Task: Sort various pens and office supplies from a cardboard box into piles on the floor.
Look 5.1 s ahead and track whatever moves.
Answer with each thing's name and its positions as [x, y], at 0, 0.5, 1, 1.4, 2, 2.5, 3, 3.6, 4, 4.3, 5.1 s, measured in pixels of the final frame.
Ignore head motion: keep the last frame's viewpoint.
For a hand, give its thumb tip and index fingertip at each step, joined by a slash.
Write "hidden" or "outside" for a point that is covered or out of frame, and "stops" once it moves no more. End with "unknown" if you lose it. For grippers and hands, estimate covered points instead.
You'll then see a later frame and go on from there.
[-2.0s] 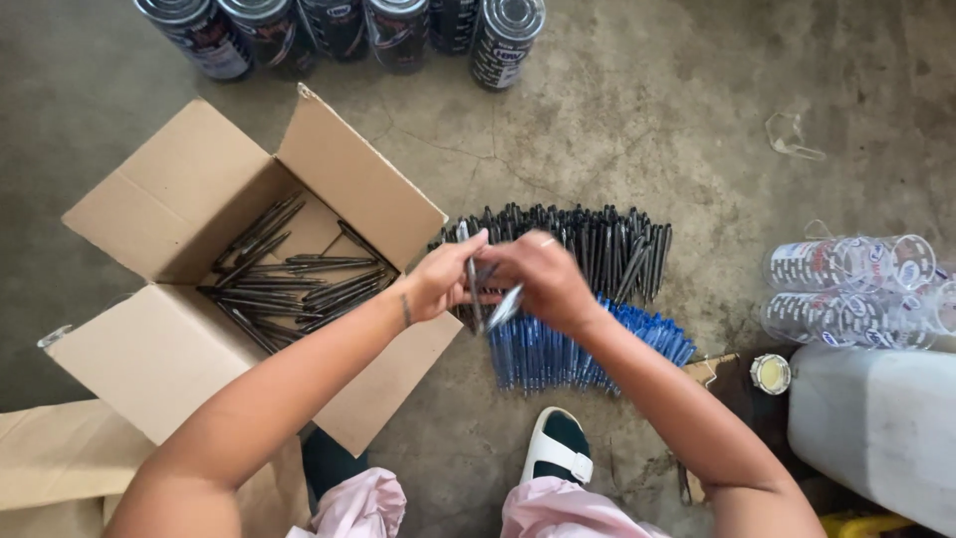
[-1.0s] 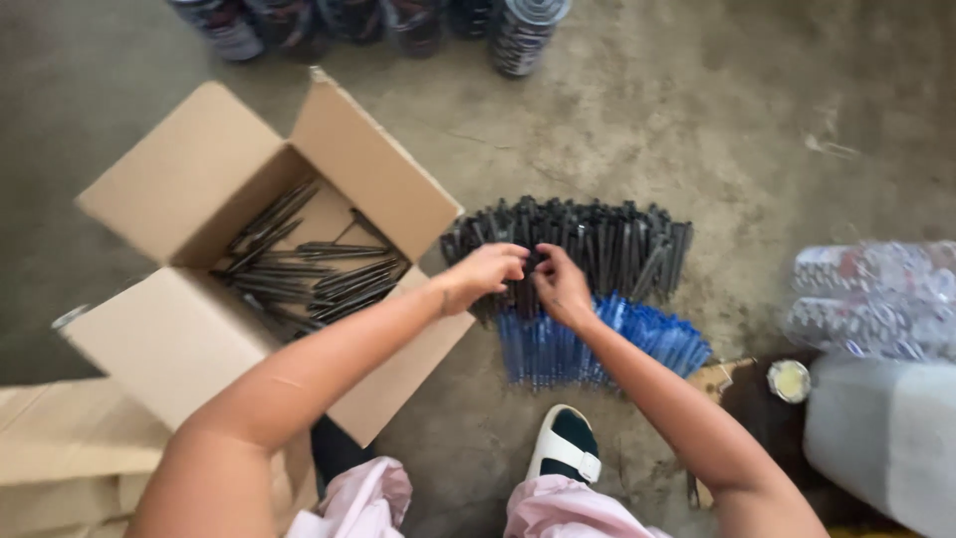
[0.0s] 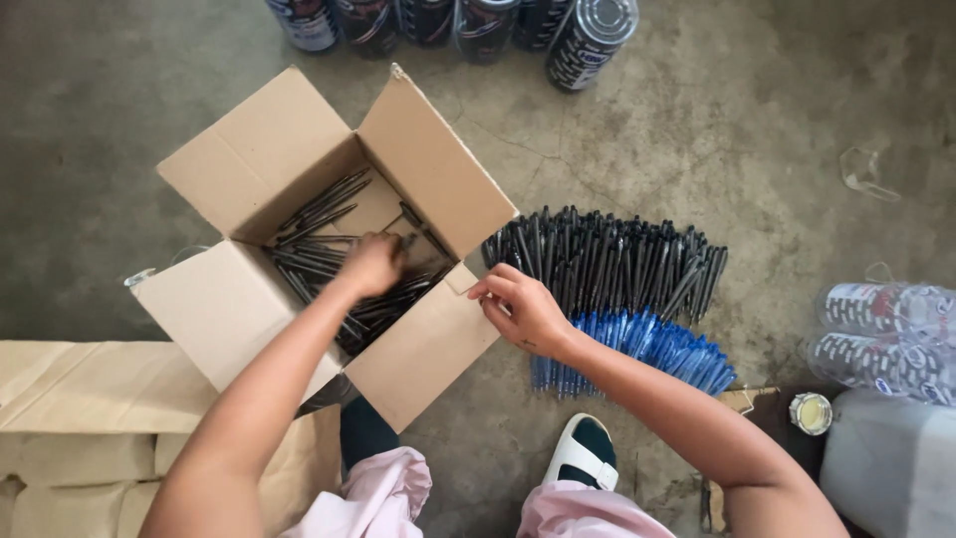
bunch of black pens: [396, 251] [451, 228] [506, 238] [519, 234] [590, 290] [570, 303] [575, 293] [569, 266] [557, 265] [556, 263] [537, 255]
left hand: [402, 257]/[395, 249] [451, 203]/[468, 206] [503, 214]/[520, 203] [515, 218]/[529, 201] [593, 291]/[604, 280] [567, 316]/[570, 289] [558, 326]/[550, 292] [555, 302]/[548, 270] [546, 301]/[548, 270] [548, 302]/[550, 269] [550, 294]/[545, 268]
right hand: [486, 303]/[475, 298] [492, 276]/[482, 263] [527, 261]/[518, 254] [531, 270]/[522, 256] [614, 296]/[603, 277] [569, 301]/[566, 304] [588, 268]/[587, 274] [586, 240]/[595, 213] [567, 314]/[576, 305] [565, 298]/[573, 286] [560, 260]/[571, 263]

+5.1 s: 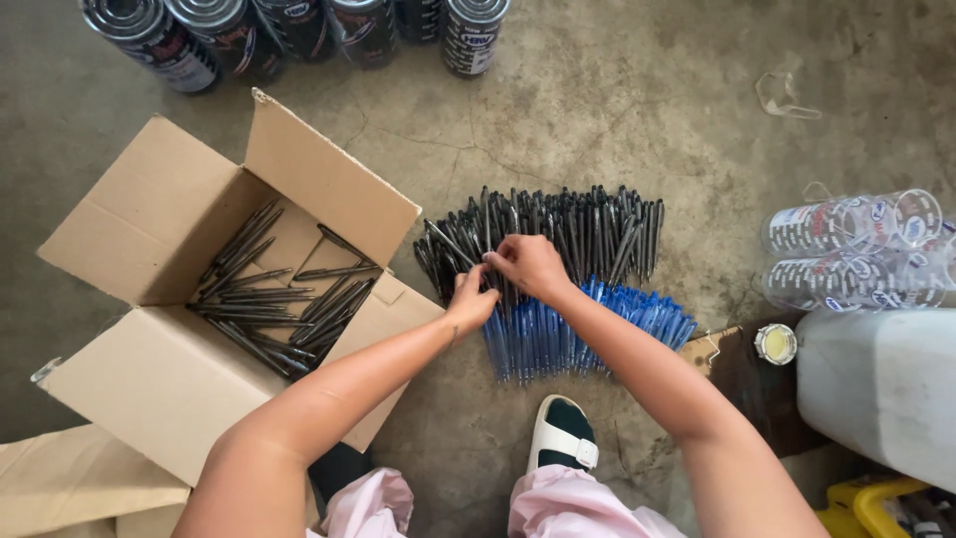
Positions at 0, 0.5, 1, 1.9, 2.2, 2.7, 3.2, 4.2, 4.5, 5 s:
bunch of black pens: hidden hidden hidden hidden hidden hidden [299, 268] [361, 290] [415, 282] [438, 248]
left hand: [495, 292]/[486, 266] [493, 329]/[479, 299] [476, 367]/[455, 329] [455, 315]/[415, 270] [454, 315]/[415, 268] [466, 328]/[422, 285] [310, 260]/[309, 260] [370, 287]/[396, 294] [427, 272]/[447, 284] [422, 243]/[462, 249]
right hand: [489, 259]/[502, 259] [485, 286]/[491, 286] [463, 288]/[486, 270] [498, 277]/[508, 276] [508, 304]/[518, 303] [495, 259]/[503, 257] [383, 314]/[381, 306] [409, 251]/[395, 236] [446, 255]/[437, 255] [505, 230]/[504, 226]

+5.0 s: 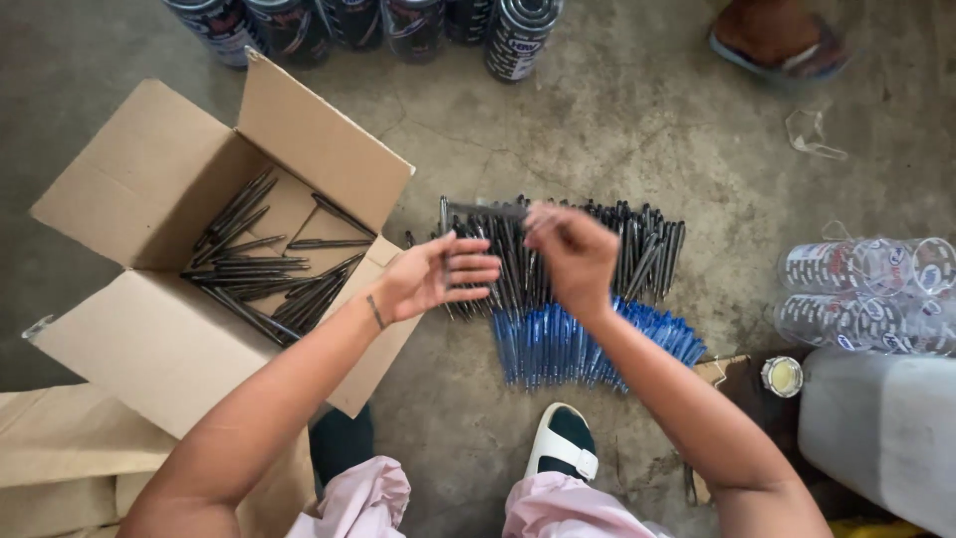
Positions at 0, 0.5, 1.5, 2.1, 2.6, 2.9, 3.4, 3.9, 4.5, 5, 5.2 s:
bunch of black pens: [466, 236] [493, 266] [498, 267] hidden hidden hidden hidden hidden hidden hidden hidden
black pen: hidden hidden [476, 202] [468, 193] [527, 225] hidden hidden hidden hidden hidden hidden
bunch of black pens: hidden hidden hidden hidden hidden [256, 273] [256, 273] [256, 273] [253, 282] [304, 214] [425, 249]
left hand: [450, 231]/[486, 242] [502, 277]/[505, 274] [514, 284]/[490, 269] [475, 199]/[475, 195] [523, 240]/[534, 223] [501, 240]/[507, 191] [500, 241]/[504, 200] [452, 213]/[465, 176] [273, 283]/[277, 269] [323, 215]/[323, 206] [415, 276]/[428, 259]
right hand: [534, 224]/[533, 219] [537, 287]/[532, 275] [523, 278]/[525, 274] [494, 269]/[491, 251] [535, 251]/[531, 243] [523, 278]/[534, 262] [515, 268]/[524, 255] [495, 264]/[509, 258] [378, 312]/[385, 302] [396, 244]/[381, 267] [437, 214]/[413, 234]

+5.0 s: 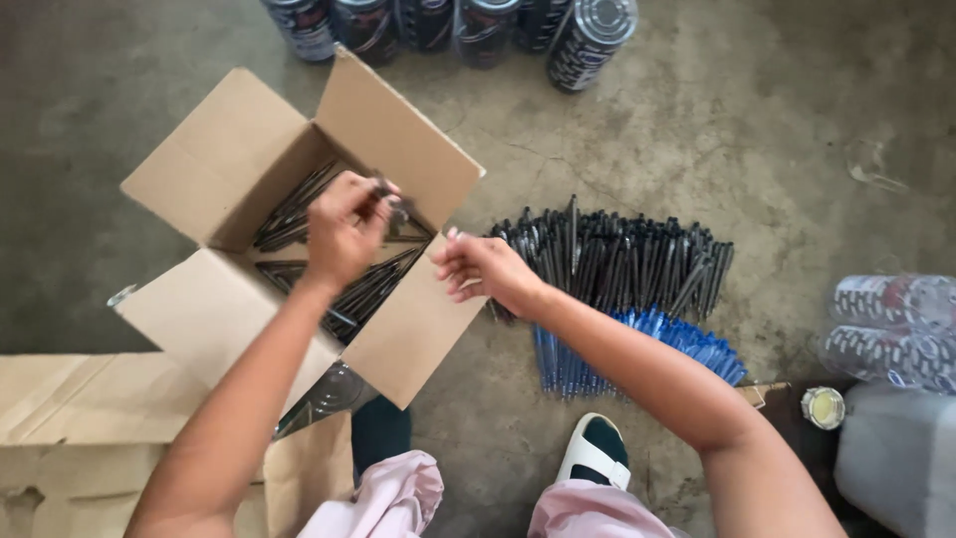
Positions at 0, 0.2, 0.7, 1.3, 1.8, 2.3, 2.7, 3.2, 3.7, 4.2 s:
bunch of black pens: [381, 202] [497, 246] [577, 250] [586, 272] [560, 255] hidden hidden hidden hidden hidden
black pen: [574, 224] [574, 224] [574, 224] [574, 224] [574, 224] [559, 209] [554, 205] hidden hidden hidden
bunch of black pens: hidden hidden [296, 208] [296, 208] [296, 208] [296, 208] [296, 208] [296, 208] [275, 228] [308, 241]
left hand: [392, 204]/[394, 195] [479, 272]/[497, 256] [538, 305]/[556, 295] [556, 323]/[564, 312] [532, 309]/[559, 293] [531, 301]/[554, 281] [536, 298]/[563, 285] [542, 294]/[566, 273] [330, 213]/[324, 191] [325, 243]/[308, 221]
right hand: [458, 238]/[439, 260] [504, 212]/[478, 230] [573, 248]/[547, 238] [582, 278]/[564, 263] [558, 261]/[560, 240] [566, 255]/[575, 243] [576, 232]/[578, 230] [577, 292]/[582, 299] [442, 303]/[440, 290] [406, 344]/[395, 325]

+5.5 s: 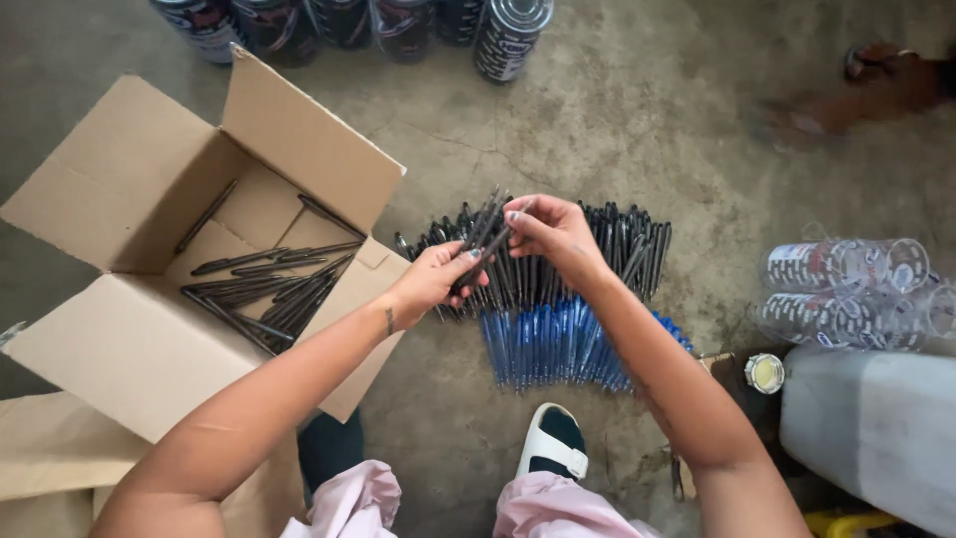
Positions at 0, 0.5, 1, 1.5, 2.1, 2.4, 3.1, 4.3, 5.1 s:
bunch of black pens: [481, 244] [505, 261] [505, 254] [508, 256] hidden hidden hidden hidden hidden
bunch of black pens: [269, 263] [269, 263] [269, 263] [269, 263] [263, 282] [267, 282] [271, 263] [488, 315] [622, 275]
left hand: [474, 253]/[487, 262] [502, 271]/[497, 262] [496, 285]/[496, 277] [507, 296]/[508, 265] [294, 272]/[300, 255] [293, 279]/[292, 264] [264, 279]/[261, 270] [495, 329]/[487, 319] [513, 317]/[527, 276]
right hand: [513, 217]/[507, 210] [517, 291]/[522, 276] [507, 270]/[510, 275] [519, 272]/[534, 273] [367, 307]/[382, 302] [346, 322]/[364, 318] [375, 293]/[390, 290] [509, 323]/[509, 327] [623, 290]/[611, 294]

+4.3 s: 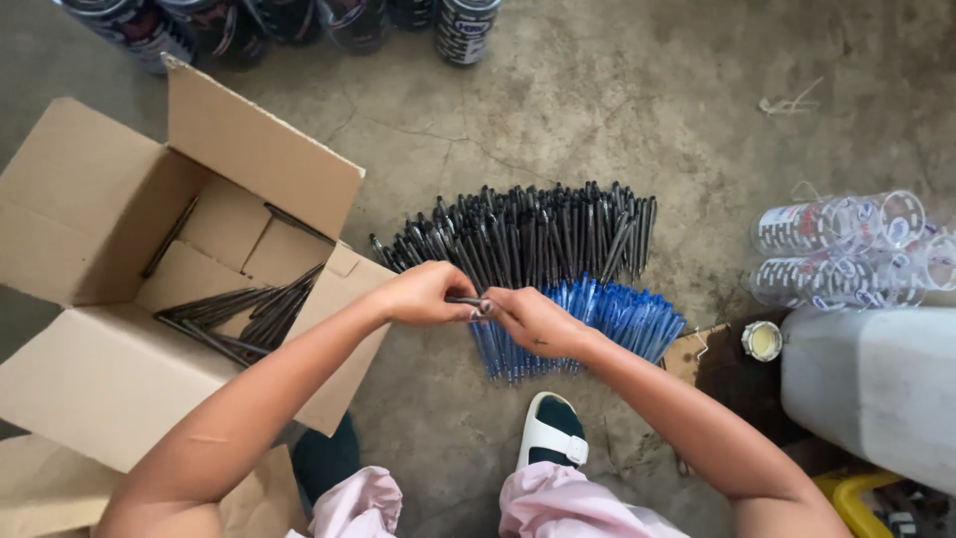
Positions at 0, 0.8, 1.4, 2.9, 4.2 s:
bunch of black pens: [466, 302] [608, 250] [618, 250] hidden hidden
bunch of black pens: hidden hidden hidden [261, 251] [511, 273]
left hand: [475, 316]/[468, 306] [497, 302]/[508, 259] [484, 309]/[502, 267] [273, 255]/[264, 246] [481, 283]/[488, 272]
right hand: [489, 308]/[490, 313] [611, 266]/[599, 270] [594, 276]/[619, 267] [356, 296]/[363, 289] [540, 262]/[527, 250]

